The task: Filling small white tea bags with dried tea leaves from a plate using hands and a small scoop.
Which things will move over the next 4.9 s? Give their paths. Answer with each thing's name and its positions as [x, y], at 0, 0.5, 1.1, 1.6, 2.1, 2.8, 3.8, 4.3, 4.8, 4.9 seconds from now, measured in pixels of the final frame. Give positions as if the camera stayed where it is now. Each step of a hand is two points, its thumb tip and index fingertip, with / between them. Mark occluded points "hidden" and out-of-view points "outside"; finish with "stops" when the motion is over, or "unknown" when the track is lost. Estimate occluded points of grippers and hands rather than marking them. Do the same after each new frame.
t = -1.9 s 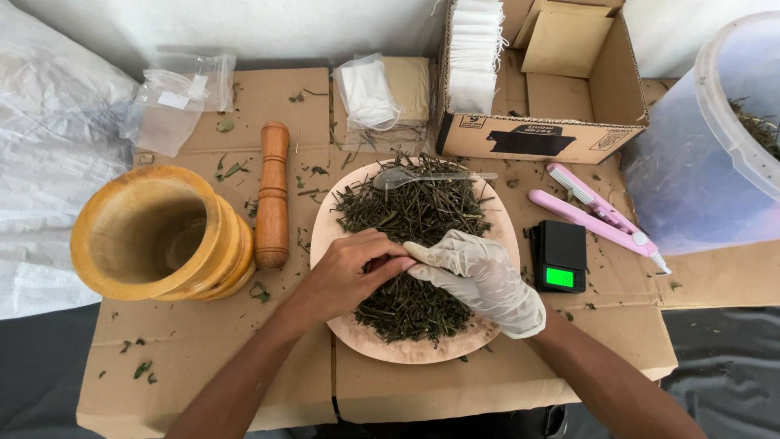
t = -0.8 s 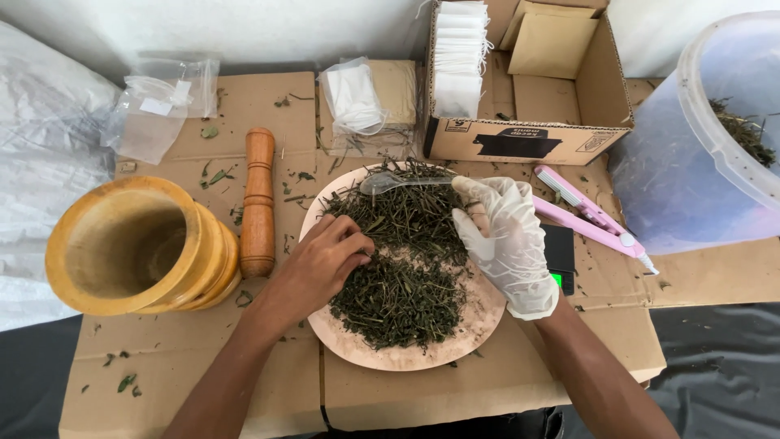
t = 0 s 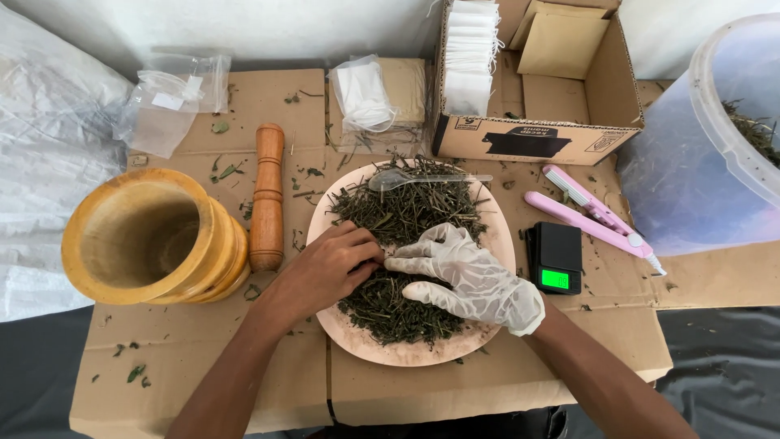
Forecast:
left hand: [373, 264]/[382, 263] [373, 265]/[378, 263] [372, 267]/[376, 265] [378, 262]/[389, 260] [392, 265]/[398, 259] [377, 244]/[380, 241] [386, 246]/[404, 240] [390, 240]/[402, 230] [389, 242]/[399, 238] [390, 243]/[399, 239]
right hand: [408, 293]/[386, 264] [421, 276]/[397, 253] [417, 272]/[404, 252] [414, 278]/[403, 255] [416, 271]/[395, 253] [419, 295]/[404, 271] [443, 226]/[434, 190] [460, 210]/[456, 186] [439, 274]/[421, 251] [439, 271]/[421, 250]

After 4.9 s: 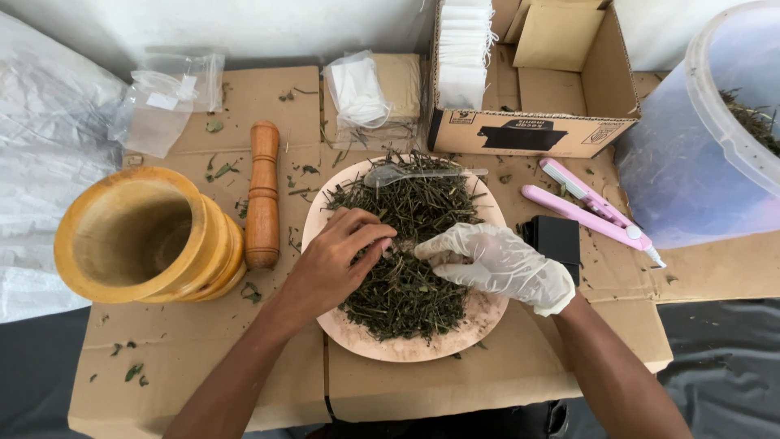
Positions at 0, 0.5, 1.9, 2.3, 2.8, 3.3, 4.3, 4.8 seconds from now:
thin dried tea stem: hidden [409, 251] [413, 212] hidden hidden hidden hidden hidden
left hand: [385, 239]/[395, 234] [392, 253]/[412, 238] [369, 225]/[373, 224] [373, 229]/[379, 229] [390, 245]/[394, 244] [393, 252]/[397, 243] [393, 264]/[400, 263] [393, 264]/[400, 262]
right hand: [435, 267]/[417, 246] [427, 276]/[416, 259] [457, 201]/[453, 182] [463, 193]/[456, 177] [415, 256]/[405, 233] [432, 242]/[418, 230] [430, 272]/[415, 258] [435, 258]/[426, 247]

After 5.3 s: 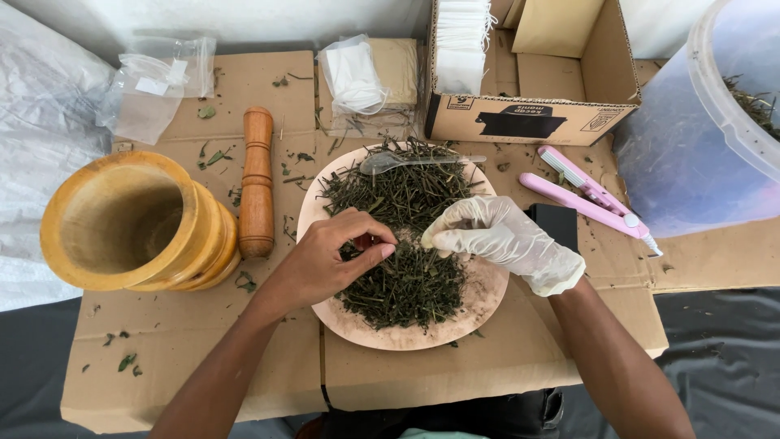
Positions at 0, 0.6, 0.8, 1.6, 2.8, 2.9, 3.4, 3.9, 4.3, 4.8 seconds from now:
short dried tea sprig: hidden hidden hidden [402, 240] [439, 191] [439, 191] hidden hidden hidden hidden
left hand: [389, 249]/[397, 247] [387, 246]/[392, 245] [388, 244]/[391, 243] [393, 257]/[399, 239] [388, 255]/[393, 257] [385, 254]/[391, 256] [373, 252]/[382, 248] [393, 273]/[394, 269] [387, 270]/[386, 274] [375, 282]/[376, 284]
right hand: [434, 239]/[427, 229] [452, 189]/[454, 165] [431, 218]/[429, 191] [421, 237]/[411, 222] [443, 197]/[447, 191] [445, 194]/[448, 186] [436, 247]/[407, 234] [421, 263]/[404, 257] [427, 263]/[414, 251] [432, 251]/[424, 242]

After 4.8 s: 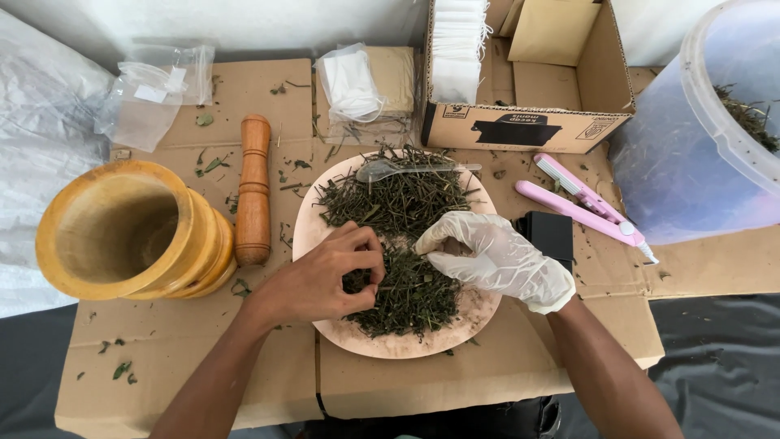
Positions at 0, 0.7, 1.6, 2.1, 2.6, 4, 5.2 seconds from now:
left hand: [371, 289]/[372, 292] [389, 268]/[385, 274] [376, 260]/[355, 268] [385, 284]/[384, 284] [383, 274]/[385, 276] [373, 257]/[377, 261] [388, 254]/[394, 253]
right hand: [429, 259]/[421, 250] [425, 251]/[416, 239] [415, 254]/[402, 233] [417, 273]/[400, 259] [417, 262]/[407, 251] [426, 273]/[426, 264] [410, 261]/[397, 242]

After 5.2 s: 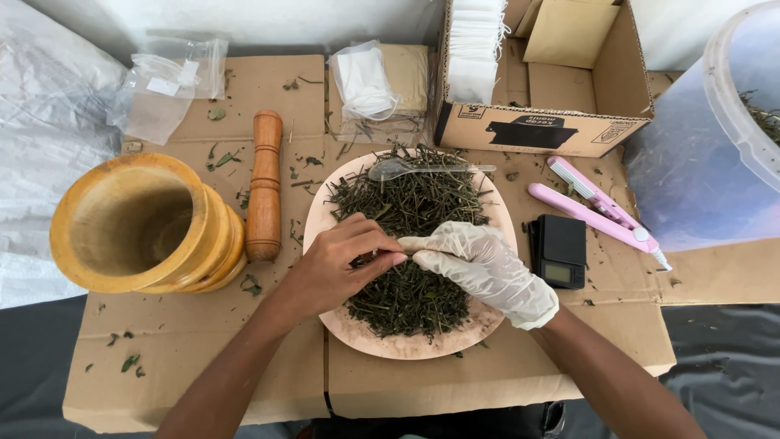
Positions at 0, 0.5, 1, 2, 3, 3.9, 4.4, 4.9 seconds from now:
long curved tea stem: [406, 248] [412, 240] [420, 200] [435, 195] stops
left hand: [401, 254]/[406, 253] [398, 252]/[405, 241] [378, 221]/[383, 218] [396, 195]/[388, 187] [408, 252]/[410, 251] [420, 257]/[415, 258] [416, 257]/[413, 259] [416, 251]/[418, 251]
right hand: [422, 262]/[409, 242] [430, 228]/[423, 220] [468, 188]/[465, 184] [443, 227]/[435, 214] [441, 264]/[433, 258] [434, 260]/[422, 250] [433, 262]/[417, 247] [427, 253]/[414, 243]

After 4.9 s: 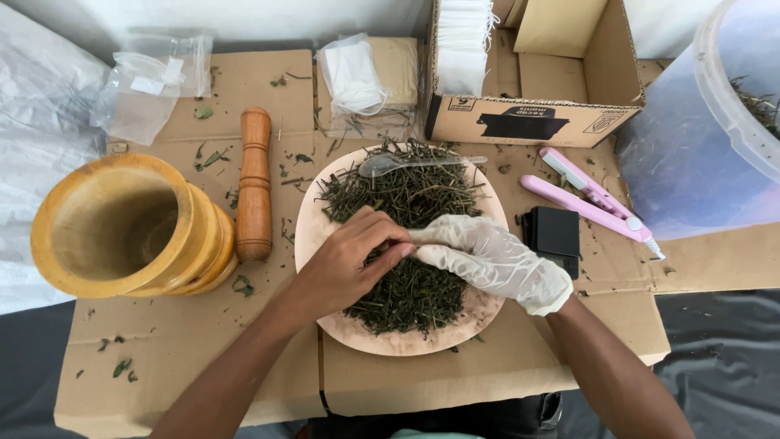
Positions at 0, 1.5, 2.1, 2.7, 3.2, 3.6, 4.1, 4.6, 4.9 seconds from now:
left hand: [409, 247]/[411, 247] [375, 268]/[375, 273] [389, 265]/[388, 272] [386, 262]/[384, 268] [404, 277]/[393, 266] [392, 262]/[387, 267] [389, 254]/[387, 262] [394, 248]/[393, 248] [390, 254]/[393, 253]
right hand: [420, 249]/[407, 239] [451, 200]/[453, 172] [404, 274]/[396, 249] [411, 260]/[404, 251] [414, 253]/[409, 244] [428, 232]/[421, 224] [410, 252]/[403, 221] [414, 248]/[407, 241] [430, 203]/[433, 198]

